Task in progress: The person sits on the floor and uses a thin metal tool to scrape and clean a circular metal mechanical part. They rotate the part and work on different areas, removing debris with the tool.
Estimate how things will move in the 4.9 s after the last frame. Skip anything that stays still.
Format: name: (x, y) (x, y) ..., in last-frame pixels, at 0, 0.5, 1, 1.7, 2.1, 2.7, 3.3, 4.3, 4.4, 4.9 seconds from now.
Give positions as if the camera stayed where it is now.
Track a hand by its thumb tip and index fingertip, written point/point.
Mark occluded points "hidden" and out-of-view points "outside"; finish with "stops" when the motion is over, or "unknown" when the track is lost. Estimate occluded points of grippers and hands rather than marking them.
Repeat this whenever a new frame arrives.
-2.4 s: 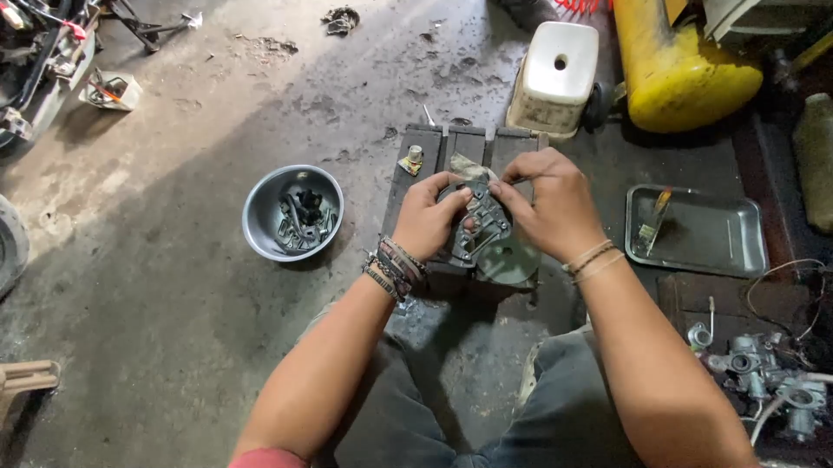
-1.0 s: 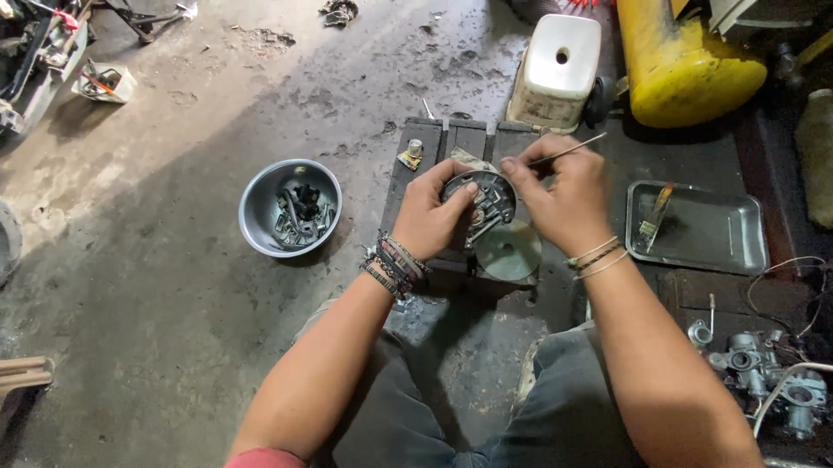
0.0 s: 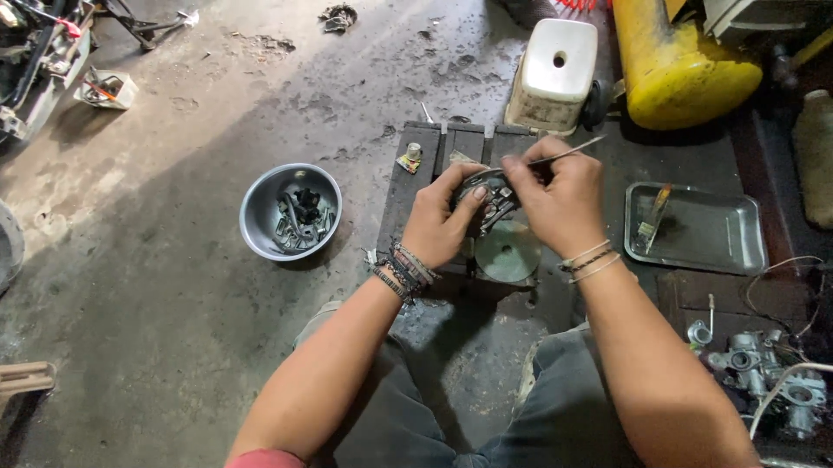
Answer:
circular gray metal plate: (484, 204) (486, 200) (487, 203) (485, 207) (478, 211) (482, 218) (481, 223) (483, 218) (482, 218) (482, 211)
left hand: (483, 187)/(489, 170) (478, 186)/(486, 169) (483, 189)/(491, 169) (475, 184)/(484, 169) (472, 184)/(479, 175) (476, 188)/(482, 184) (474, 194)/(482, 189) (474, 187)/(482, 180) (472, 186)/(481, 180) (468, 181)/(475, 176)
right hand: (507, 161)/(523, 172) (521, 155)/(537, 168) (509, 163)/(524, 171) (516, 151)/(531, 162) (499, 161)/(515, 166) (507, 161)/(520, 165) (507, 174)/(511, 170) (498, 173)/(502, 168) (492, 178)/(496, 174) (502, 165)/(503, 162)

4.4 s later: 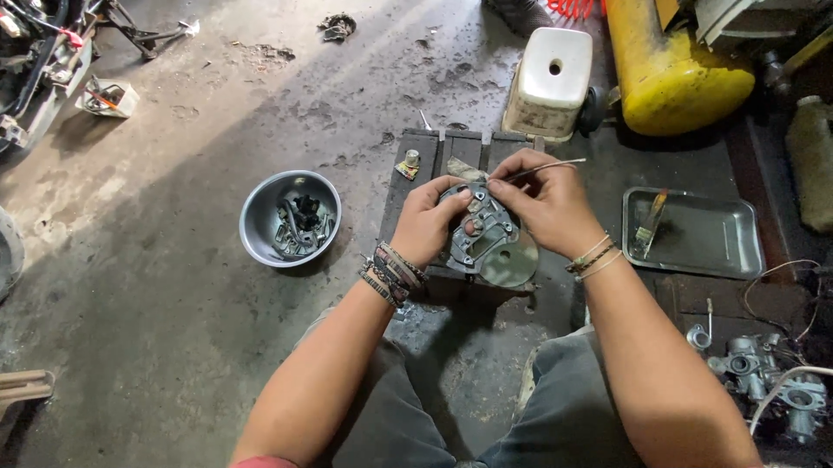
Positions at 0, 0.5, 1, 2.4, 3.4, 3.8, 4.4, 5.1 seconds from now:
thin metal scraping tool: (538, 168) (550, 164) (544, 170) (540, 171) (540, 170) (530, 166) (530, 173) (579, 153)
left hand: (470, 193)/(479, 187) (466, 188)/(472, 183) (469, 190)/(475, 183) (468, 191)/(475, 183) (471, 187)/(477, 179) (475, 200)/(482, 193) (475, 198)/(481, 193) (479, 209)/(485, 197)
right hand: (489, 185)/(494, 181) (500, 172)/(501, 170) (496, 178)/(497, 178) (492, 177)/(496, 176) (492, 178)/(495, 179) (490, 178)/(494, 178) (494, 185)/(502, 184) (538, 156)/(540, 156)

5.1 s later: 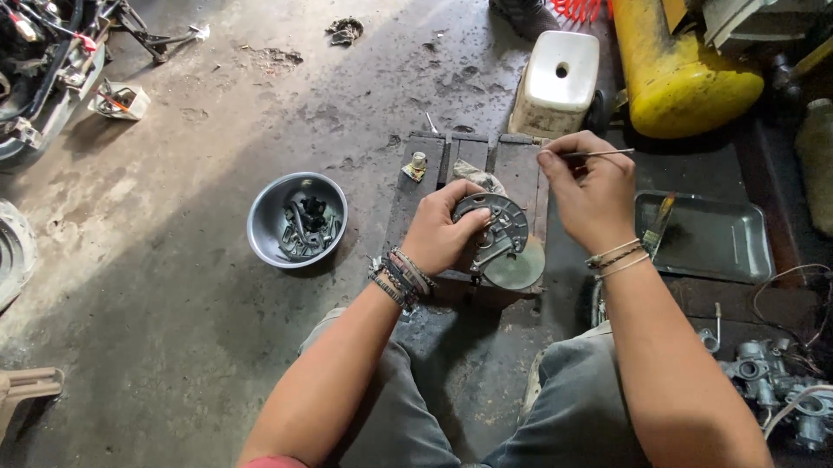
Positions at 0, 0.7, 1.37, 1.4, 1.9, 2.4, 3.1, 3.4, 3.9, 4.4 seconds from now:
thin metal scraping tool: (586, 153) (561, 174) (566, 176) (568, 176) (555, 172) (565, 169) (558, 170) (568, 167) (546, 169) (559, 167)
left hand: (485, 209)/(491, 197) (492, 208)/(485, 199) (496, 212)/(478, 202) (495, 212)/(478, 203) (495, 214)/(478, 205) (492, 213)/(479, 205) (490, 215)/(477, 208) (491, 215)/(476, 208) (497, 226)/(485, 214) (498, 231)/(490, 217)
right hand: (544, 157)/(546, 157) (513, 185)/(512, 177) (521, 185)/(520, 179) (522, 186)/(520, 181) (516, 188)/(509, 181) (519, 182)/(513, 173) (513, 187)/(507, 179) (527, 184)/(517, 176) (513, 188)/(503, 179) (510, 184)/(502, 175)

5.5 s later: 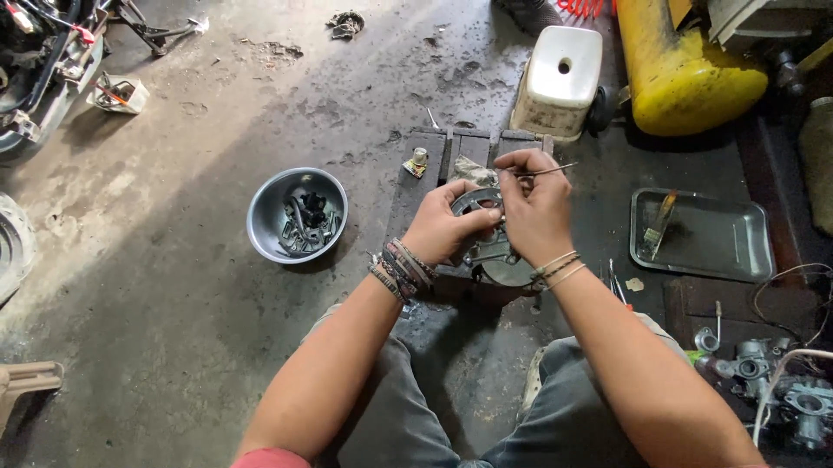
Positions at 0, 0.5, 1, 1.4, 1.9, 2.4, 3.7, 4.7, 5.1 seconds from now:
circular gray metal plate: (487, 227) (485, 201) (487, 207) (484, 209) (482, 214) (481, 218) stops
thin metal scraping tool: (536, 173) (587, 156) (571, 161) (565, 162) (564, 167) (566, 166) (561, 166) stops
left hand: (498, 218)/(490, 201) (477, 175)/(475, 181) (484, 186)/(484, 187) (478, 183)/(480, 189) (475, 181)/(475, 191) (475, 184)/(477, 194) (475, 182)/(478, 192) (483, 189)/(485, 196) (485, 191)/(486, 200)
right hand: (505, 175)/(498, 165) (541, 150)/(539, 142) (520, 169)/(516, 160) (527, 164)/(520, 161) (523, 177)/(514, 171) (535, 175)/(521, 163) (524, 171)/(512, 160) (525, 183)/(513, 176) (526, 185)/(514, 180)

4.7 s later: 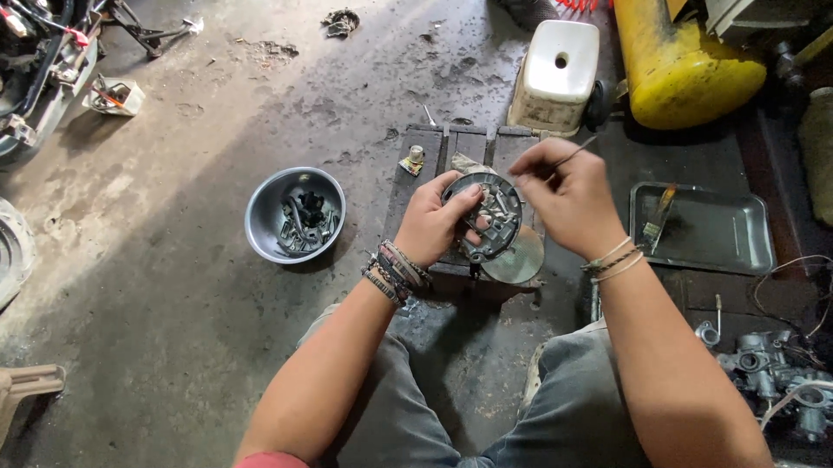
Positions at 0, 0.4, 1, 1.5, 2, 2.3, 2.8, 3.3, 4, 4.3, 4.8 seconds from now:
right hand: (522, 179)/(510, 173) (523, 181)/(511, 176) (521, 185)/(507, 179) (520, 172)/(508, 167) (517, 172)/(504, 166) (521, 169)/(503, 166) (529, 162)/(513, 154) (515, 178)/(503, 172) (523, 178)/(507, 165) (544, 170)/(527, 157) (518, 182)/(502, 170)

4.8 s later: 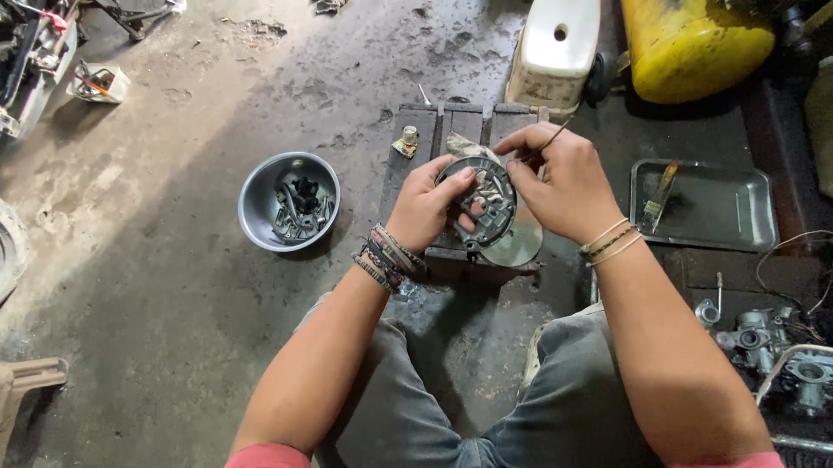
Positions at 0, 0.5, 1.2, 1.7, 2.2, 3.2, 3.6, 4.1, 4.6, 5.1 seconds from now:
circular gray metal plate: (475, 202) (476, 197) (480, 201) (482, 205) (483, 202) (484, 204) (481, 204) (487, 213) stops
thin metal scraping tool: (548, 143) (562, 140) (560, 143) (565, 138) (562, 144) (566, 136) (543, 147) (547, 148) (555, 143) (549, 145)
left hand: (475, 167)/(479, 177) (462, 162)/(470, 172) (474, 168)/(480, 173) (484, 179)/(488, 186) (486, 178)/(486, 185) (479, 173)/(484, 175) (480, 172)/(485, 177) (485, 180)/(488, 183) (484, 179)/(489, 180) (487, 187)/(491, 190)
right hand: (515, 162)/(499, 149) (524, 146)/(511, 133) (515, 148)/(506, 139) (529, 146)/(512, 138) (518, 164)/(506, 151) (531, 146)/(517, 135) (510, 158)/(497, 151) (514, 168)/(497, 159) (521, 154)/(507, 143) (522, 154)/(506, 148)

